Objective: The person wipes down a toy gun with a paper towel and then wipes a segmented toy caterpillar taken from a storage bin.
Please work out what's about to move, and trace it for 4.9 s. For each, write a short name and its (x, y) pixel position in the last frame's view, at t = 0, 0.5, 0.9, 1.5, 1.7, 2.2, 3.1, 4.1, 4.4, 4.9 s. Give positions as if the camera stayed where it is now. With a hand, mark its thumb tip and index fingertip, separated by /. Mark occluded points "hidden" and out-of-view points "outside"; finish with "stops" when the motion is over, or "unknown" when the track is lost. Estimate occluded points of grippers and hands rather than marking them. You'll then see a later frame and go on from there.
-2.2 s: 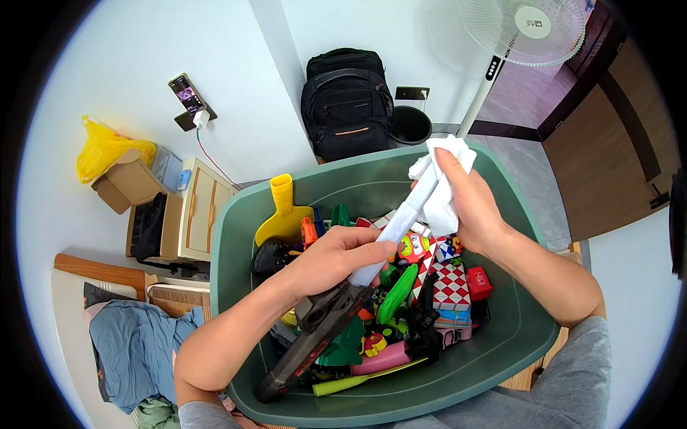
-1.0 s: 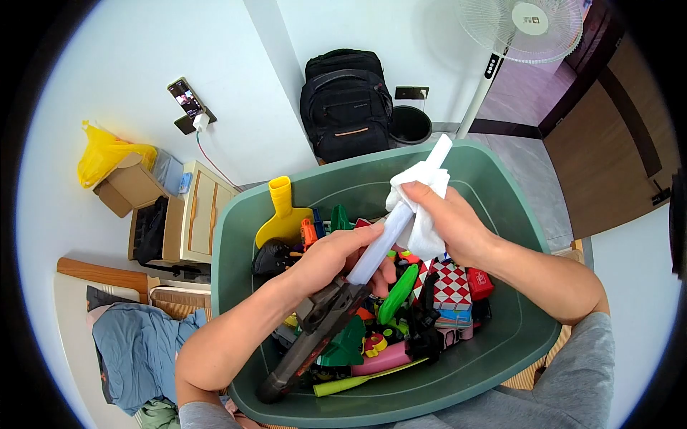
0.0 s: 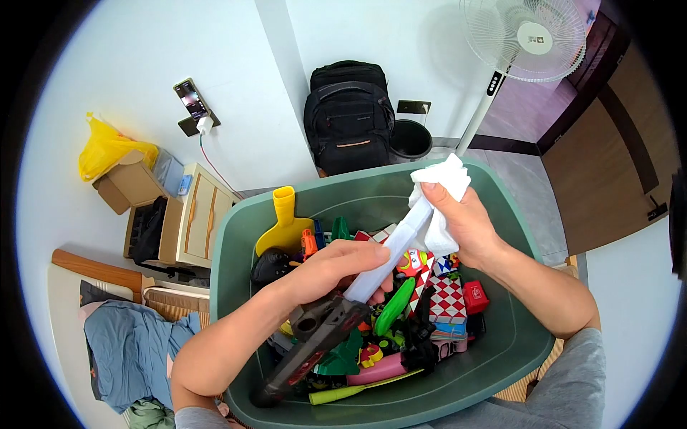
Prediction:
dark toy gun with white extending blade: (353, 300) (355, 303) (358, 302) (355, 299) (353, 294) (352, 295) (350, 296) (353, 292) (341, 289) (343, 286)
white paper towel: (442, 199) (431, 214) (430, 220) (429, 221) (420, 227) (405, 281) (394, 273) (385, 263) (378, 253) (385, 265)
left hand: (386, 253)/(401, 265) (388, 269)/(404, 269) (390, 271)/(395, 272) (393, 295)/(385, 225) (389, 288)/(376, 213) (385, 275)/(401, 247) (378, 267)/(392, 248) (378, 268)/(386, 241) (379, 256)/(372, 221) (387, 254)/(373, 223)
right hand: (429, 179)/(415, 191) (411, 203)/(401, 206) (415, 197)/(402, 207) (420, 187)/(405, 203) (410, 198)/(393, 212) (381, 277)/(387, 276) outside (404, 300)/(395, 283) (398, 289)/(389, 257) (398, 262)/(389, 230)

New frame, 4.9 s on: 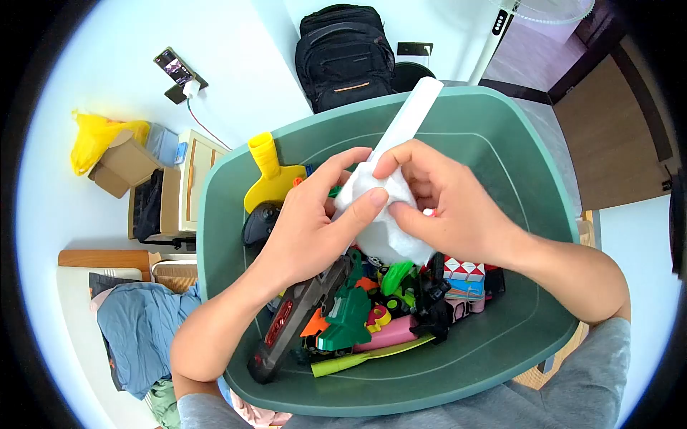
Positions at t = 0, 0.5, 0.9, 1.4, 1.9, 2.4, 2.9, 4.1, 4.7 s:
dark toy gun with white extending blade: (331, 241) (333, 241) (347, 245) (343, 245) (341, 250) (359, 252) (362, 257) (354, 251) (358, 256)
white paper towel: (382, 212) (400, 128) (411, 121) (469, 109) (437, 163) (445, 164) (465, 114) (419, 147) (388, 194)
left hand: (383, 198)/(367, 161) (382, 210)/(369, 157) (393, 215)/(387, 164) (382, 203)/(383, 159) (362, 184)/(392, 187) (387, 225)/(400, 220) (399, 267)/(406, 231) (394, 242)/(394, 211) (397, 246)/(397, 216)
right hand: (399, 208)/(386, 167) (431, 168)/(403, 141) (446, 159)/(407, 133) (472, 97)/(456, 65) (435, 163)/(395, 125) (436, 126)/(408, 136) (466, 83)/(444, 94) (408, 160)/(407, 156) (400, 209)/(387, 178)

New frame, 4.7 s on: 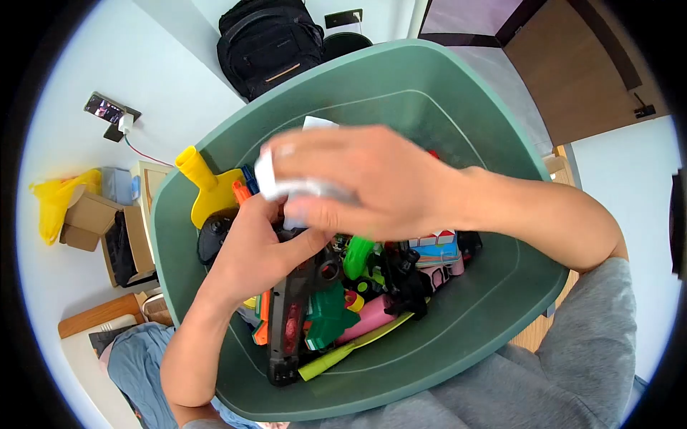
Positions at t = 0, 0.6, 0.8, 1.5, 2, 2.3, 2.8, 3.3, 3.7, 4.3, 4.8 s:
dark toy gun with white extending blade: (297, 252) (295, 246) (283, 243) (241, 254) (228, 268) (224, 271) (229, 292) stops
white paper towel: (290, 182) (322, 120) (341, 90) (338, 128) (358, 110) (358, 125) (373, 153) hidden hidden hidden (399, 196)
left hand: (329, 233)/(324, 200) (334, 223)/(325, 194) (313, 214)/(304, 177) (240, 199)/(223, 125) (204, 203)/(211, 128) (204, 207)/(210, 152) (231, 207)/(231, 156) (352, 275)/(355, 238) (348, 281)/(349, 242) stops
right hand: (304, 197)/(288, 164) (318, 114)/(312, 108) (334, 84)/(328, 85) (335, 136)/(324, 116) (349, 112)/(339, 90) (353, 130)/(338, 110) (388, 155)/(369, 144) (405, 171)/(400, 163) (398, 166)/(389, 150) (388, 166)/(367, 148) (359, 182)/(351, 175)

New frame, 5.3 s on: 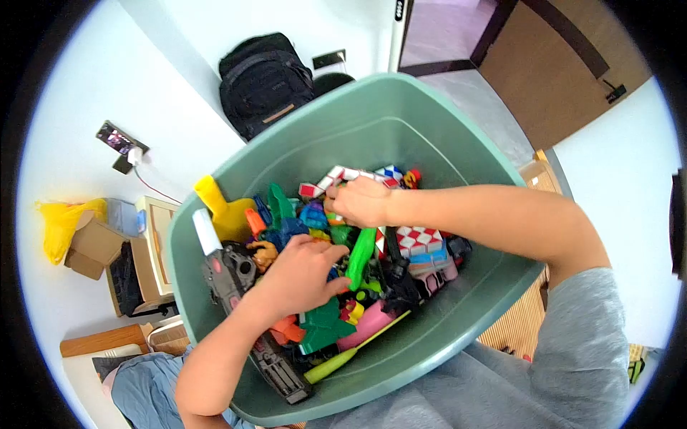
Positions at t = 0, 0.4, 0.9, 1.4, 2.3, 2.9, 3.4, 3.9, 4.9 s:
white paper towel: hidden hidden hidden hidden (374, 219) (376, 226) (381, 222) (387, 195) (348, 177)
orange and green segmented toy caterpillar: (333, 211) (333, 214) (334, 217) (334, 219) (331, 215) (318, 217) (324, 211) (318, 190) (287, 176)
right hand: (346, 218)/(338, 208) (338, 214)/(332, 212) (335, 219)/(330, 216) (351, 219)/(341, 213) (352, 217)/(336, 200) (343, 217)/(329, 200) (349, 209)/(335, 191) (340, 200)/(323, 173) (294, 132)/(290, 143)

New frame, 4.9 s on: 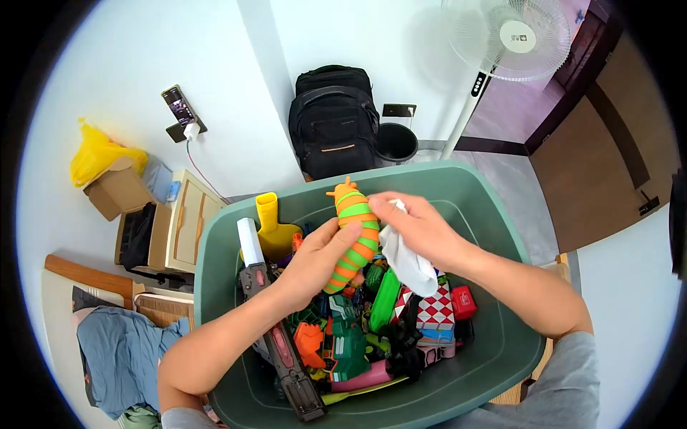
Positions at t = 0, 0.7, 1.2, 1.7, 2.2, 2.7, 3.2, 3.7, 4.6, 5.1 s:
white paper towel: (406, 255) (363, 274) (368, 262) (405, 216) (393, 238) (373, 229) (364, 237) (368, 254) (382, 224) (384, 231)
orange and green segmented toy caterpillar: (354, 236) (348, 296) (347, 291) (353, 271) (350, 238) (343, 235) (340, 231) (355, 244) (356, 220) (361, 219)
left hand: (355, 224)/(366, 232) (375, 275)/(376, 265) (376, 272)/(376, 284) (370, 259)/(371, 267) (338, 223)/(368, 228) (352, 222)/(344, 209) (330, 208)/(345, 197) (347, 227)/(357, 195) (369, 256)/(340, 209) (375, 269)/(359, 216)
right hand: (375, 201)/(363, 203) (353, 304)/(323, 243) (351, 286)/(342, 246) (393, 180)/(385, 178) (393, 183)/(375, 190) (362, 233)/(347, 204) (367, 245)/(355, 187) (352, 251)/(340, 240) (377, 199)/(357, 213) (361, 225)/(360, 210)

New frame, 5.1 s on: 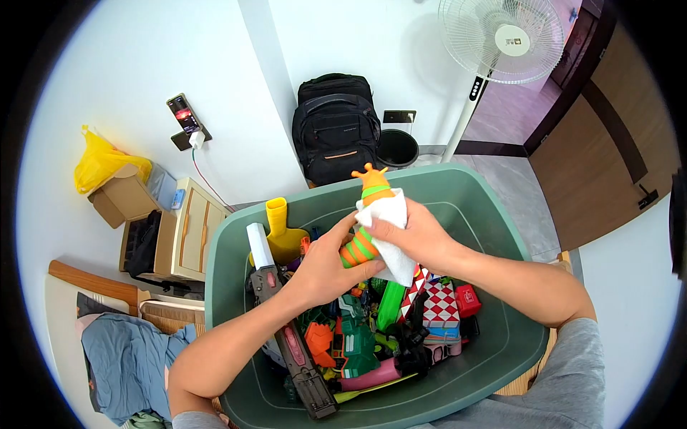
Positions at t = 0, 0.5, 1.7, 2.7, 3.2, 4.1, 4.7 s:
white paper towel: (391, 231) (392, 225) (383, 233) (379, 240) (378, 242) (393, 206) (393, 213)
orange and green segmented toy caterpillar: (368, 220) (370, 217) (361, 222) (360, 234) (358, 230) (359, 213) (359, 225)
left hand: (383, 267)/(366, 218) (376, 252)/(362, 213) (368, 230)/(356, 209) (364, 243)/(365, 218) (349, 222)/(355, 218) (330, 215)/(334, 201) (376, 247)/(358, 204)
right hand: (369, 225)/(367, 212) (371, 226)/(371, 203) (369, 254)/(365, 217) (370, 266)/(363, 225) (365, 271)/(358, 234) (377, 231)/(375, 201) (380, 229)/(375, 212)

